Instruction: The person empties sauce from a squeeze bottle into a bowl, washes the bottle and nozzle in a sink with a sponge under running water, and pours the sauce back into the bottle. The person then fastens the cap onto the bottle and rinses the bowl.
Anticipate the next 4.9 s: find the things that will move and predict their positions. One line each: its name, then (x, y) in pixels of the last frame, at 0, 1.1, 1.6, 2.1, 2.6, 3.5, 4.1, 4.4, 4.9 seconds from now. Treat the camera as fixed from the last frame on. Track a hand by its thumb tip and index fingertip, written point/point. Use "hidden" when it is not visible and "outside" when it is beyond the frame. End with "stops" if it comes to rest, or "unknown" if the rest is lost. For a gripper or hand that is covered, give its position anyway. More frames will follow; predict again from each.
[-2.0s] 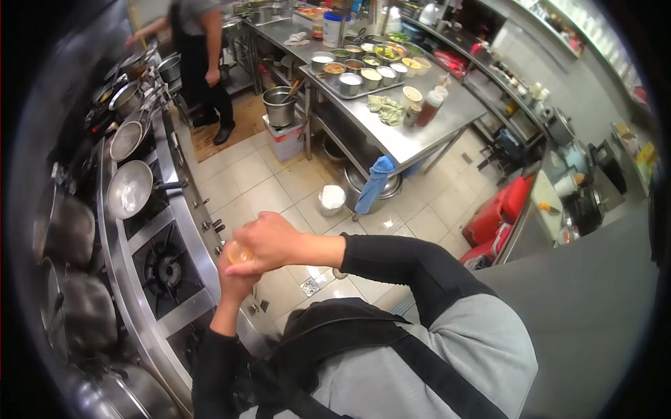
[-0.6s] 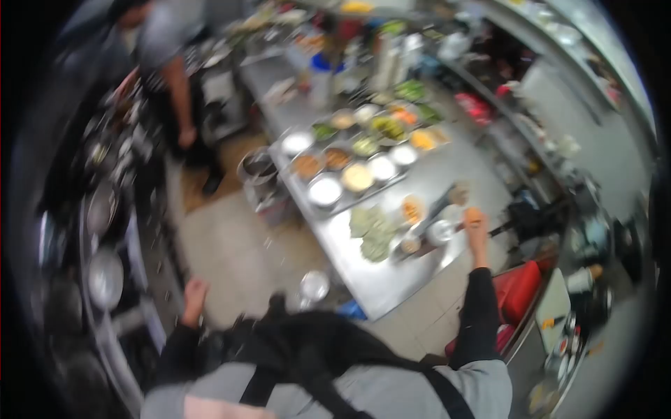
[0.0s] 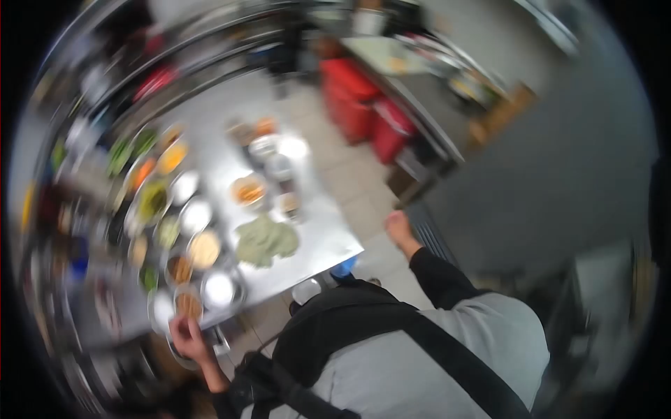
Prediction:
small steel bowl: hidden (537, 338) (537, 338) (537, 338) (537, 338) (535, 341) (556, 341) (564, 340) (541, 333)
crumpled beige rag: hidden (551, 362) (547, 358) (533, 359) stops
left hand: (190, 318)/(184, 315) (517, 337)/(519, 333) (543, 357)/(544, 359) (574, 342)/(572, 341) (590, 336)/(589, 338) (540, 332)/(538, 332) (565, 339)/(564, 338) (570, 336)/(569, 338) (548, 325)/(547, 324)
right hand: (388, 219)/(389, 216) (492, 386)/(491, 386) (491, 384)/(489, 386) (504, 375)/(502, 375) (562, 342)/(560, 342) (578, 340)/(575, 338) (581, 338)/(580, 338) (560, 360)/(559, 361) (541, 351)/(540, 364)

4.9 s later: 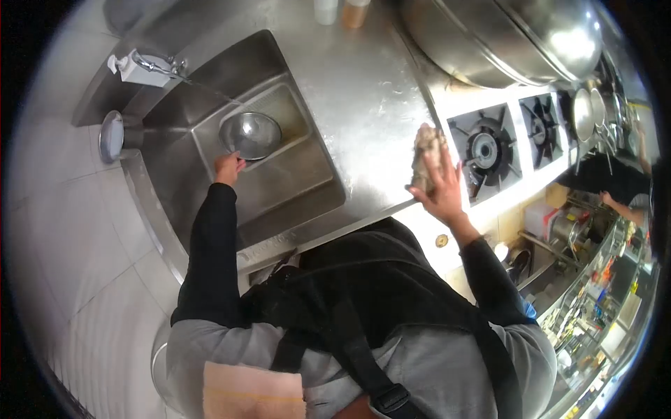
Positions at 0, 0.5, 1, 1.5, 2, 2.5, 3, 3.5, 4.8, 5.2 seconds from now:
squeeze bottle of amber sauce with white cap: (355, 13) (355, 13) (355, 13) (355, 13) (355, 13) (355, 13) (356, 2) (395, 36) (471, 170) (464, 176)
small steel bowl: (251, 136) (255, 138) (255, 138) (257, 135) (243, 97) (237, 104) (137, 161) (290, 98) (272, 75) (352, 92)
crumpled beige rag: (427, 157) (392, 184) (409, 142) (378, 104) (420, 149) (424, 149) (426, 165) stops
left hand: (237, 152)/(236, 154) (395, 205)/(404, 187) (242, 239)/(218, 225) (246, 149)/(245, 153) (217, 80)/(220, 74) (204, 123)/(195, 110) (112, 181)/(112, 178) (256, 130)/(253, 118) (260, 133)/(256, 128) (315, 84)/(293, 67)
right hand: (415, 185)/(426, 154) (288, 80)/(284, 63) (406, 179)/(409, 146) (358, 129)/(374, 101) (405, 179)/(424, 153) (407, 179)/(424, 151) (347, 16)/outside (388, 44)/(401, 23) (482, 201)/(494, 160) (476, 209)/(477, 175)

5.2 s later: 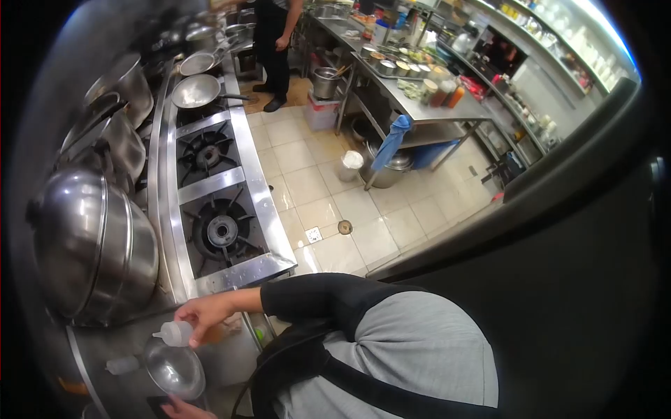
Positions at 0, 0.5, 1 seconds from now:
squeeze bottle of amber sauce with white cap: (192, 333) (162, 361) (152, 358)
small steel bowl: (174, 370) (189, 383) (189, 383)
left hand: (168, 398)/(162, 404) (153, 364)/(147, 346) (150, 350)/(140, 342)
right hand: (196, 348)/(181, 336) (185, 384)/(171, 372) (176, 376)/(158, 356)

